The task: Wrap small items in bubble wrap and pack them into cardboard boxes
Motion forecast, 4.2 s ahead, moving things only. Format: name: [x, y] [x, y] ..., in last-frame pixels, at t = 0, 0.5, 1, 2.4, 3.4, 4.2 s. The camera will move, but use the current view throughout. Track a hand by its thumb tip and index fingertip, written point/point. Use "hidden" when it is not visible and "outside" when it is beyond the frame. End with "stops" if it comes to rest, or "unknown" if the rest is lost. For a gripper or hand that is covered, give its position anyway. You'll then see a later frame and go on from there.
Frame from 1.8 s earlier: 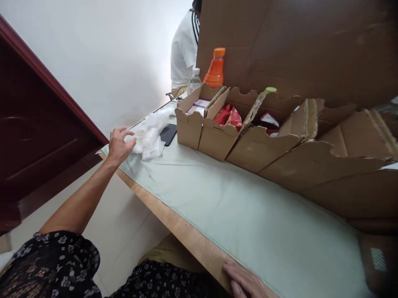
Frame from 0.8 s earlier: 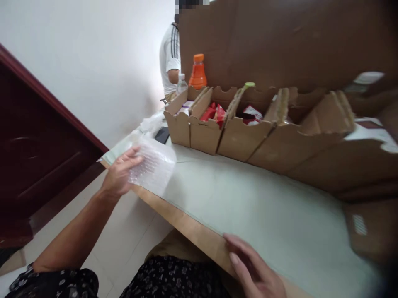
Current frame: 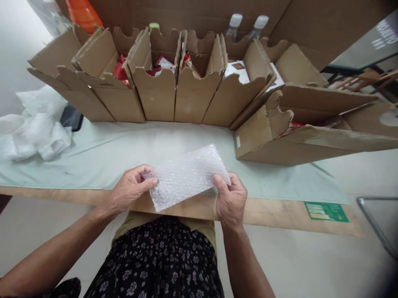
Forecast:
long bubble wrap sheet: [187, 176] [192, 173] [177, 170] [57, 115] stops
narrow bubble wrap sheet: hidden hidden hidden hidden [176, 169] [186, 168]
left hand: [162, 182]/[157, 182] [147, 169]/[151, 171] [143, 174]/[148, 170] [5, 115]/outside [140, 170]/[140, 158] [153, 162]/[149, 146]
right hand: [214, 174]/[217, 178] [240, 176]/[242, 171] [203, 176]/[201, 171] [172, 176]/[172, 169] [186, 170]/[183, 169] [220, 164]/[215, 152]

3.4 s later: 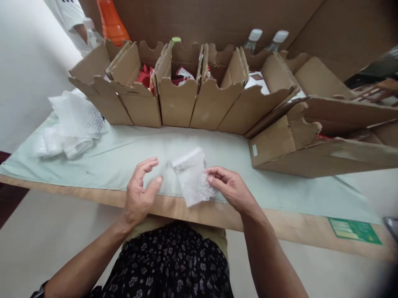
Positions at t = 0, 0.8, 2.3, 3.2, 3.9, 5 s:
narrow bubble wrap sheet: [193, 176] [201, 175] [209, 191] [201, 174] [204, 176] [196, 185]
left hand: [160, 176]/[159, 164] [170, 168]/[165, 151] [183, 158]/[183, 154] [190, 188]/[193, 175] [191, 185]/[196, 178] [198, 191]/[191, 170]
right hand: [204, 178]/[201, 177] [236, 174]/[230, 161] [237, 215]/[234, 196] [222, 207]/[214, 196] [211, 195]/[206, 187] [209, 194]/[203, 188]

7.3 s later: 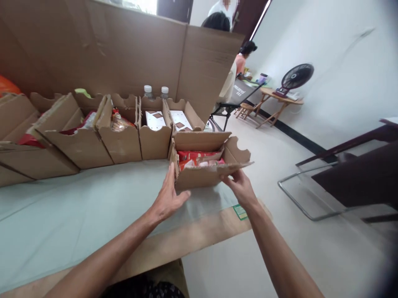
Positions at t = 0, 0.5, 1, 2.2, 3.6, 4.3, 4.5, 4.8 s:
cardboard box with red and pink snack packets: [205, 163] [152, 172] [224, 178] [212, 130] [200, 126] stops
cardboard box with white chocolate carton: [183, 120] [183, 120] [183, 120] [183, 120] [220, 207] [138, 157] [139, 156] [142, 152]
right hand: [219, 175]/[222, 169] [170, 197]/[177, 189] [236, 187]/[234, 176] [205, 150]/[206, 142] [269, 259]/[287, 233] [168, 174]/[170, 167] [165, 178]/[168, 174] [167, 178]/[169, 175]

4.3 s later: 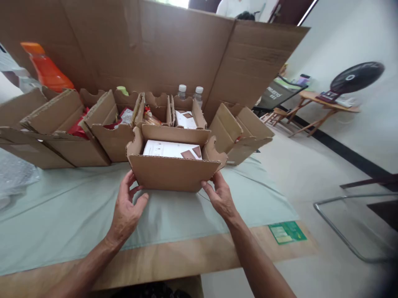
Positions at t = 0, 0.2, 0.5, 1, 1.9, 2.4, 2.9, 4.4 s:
long bubble wrap sheet: [16, 172] [16, 172] [16, 172] [16, 172] [16, 172] outside outside [170, 216]
cardboard box with white chocolate carton: [175, 160] [173, 157] [175, 152] [163, 148] [184, 153] [175, 154] stops
left hand: [146, 190]/[135, 170] [145, 191]/[136, 174] [147, 192]/[137, 173] [145, 183]/[142, 173] [146, 184]/[142, 167] outside outside [132, 223]/[135, 218]
right hand: [201, 181]/[203, 172] [196, 184]/[197, 180] [196, 183]/[198, 181] [148, 180]/[138, 153] [174, 200]/[166, 191] unknown

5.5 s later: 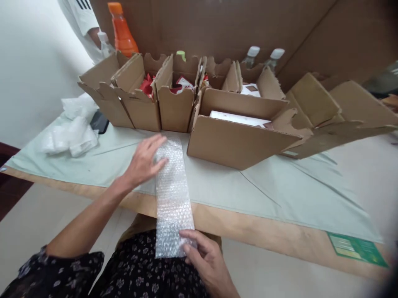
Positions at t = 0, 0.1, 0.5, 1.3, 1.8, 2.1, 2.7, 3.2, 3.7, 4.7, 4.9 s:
long bubble wrap sheet: [173, 197] [168, 196] [161, 167] [164, 168] [163, 177] [164, 174] [170, 200] [210, 172] [217, 103] [213, 117] [209, 145]
cardboard box with white chocolate carton: [239, 131] [239, 131] [239, 131] [239, 131] [239, 131] [239, 131] [239, 131] [239, 131] [238, 134] [237, 135] [240, 157]
left hand: [164, 158]/[165, 139] [156, 186]/[165, 166] [157, 182]/[158, 165] [159, 188]/[160, 178] [156, 187]/[161, 179] [148, 197]/[149, 190] [173, 205]/[174, 198] [177, 179]/[179, 168] [197, 166]/[191, 139] [204, 160]/[194, 130] [193, 187]/[181, 157]
right hand: [184, 242]/[177, 232] [184, 241]/[175, 233] [185, 187]/[192, 166] [177, 201]/[172, 192] [175, 201]/[173, 187] [177, 188]/[172, 183] [181, 214]/[182, 189] [231, 195]/[228, 180] [228, 97]/[226, 102] [258, 162]/[266, 147] [259, 193]/[267, 179]

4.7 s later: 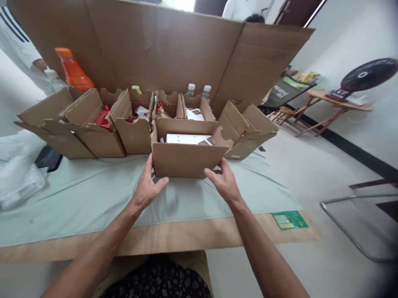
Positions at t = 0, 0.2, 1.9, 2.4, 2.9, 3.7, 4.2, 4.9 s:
long bubble wrap sheet: [162, 141] [159, 165] [183, 169] [189, 169] hidden hidden hidden hidden
cardboard box with red and pink snack packets: [248, 131] [248, 131] [254, 128] [261, 124] stops
cardboard box with white chocolate carton: [188, 150] [193, 169] [229, 193] [237, 195] [246, 168] [234, 141] [231, 128] [231, 128]
cardboard box with white chocolate carton: [197, 110] [197, 110] [197, 110] [197, 110] [197, 110] [197, 110] [197, 110] [199, 127]
left hand: [166, 177]/[154, 151] [159, 205]/[145, 178] [177, 193]/[173, 177] [219, 253]/[197, 203] [226, 216]/[216, 172] [210, 193]/[202, 165] [210, 201]/[218, 185] [198, 185]/[200, 167]
right hand: [207, 169]/[211, 156] [211, 196]/[216, 182] [225, 146]/[225, 140] unknown

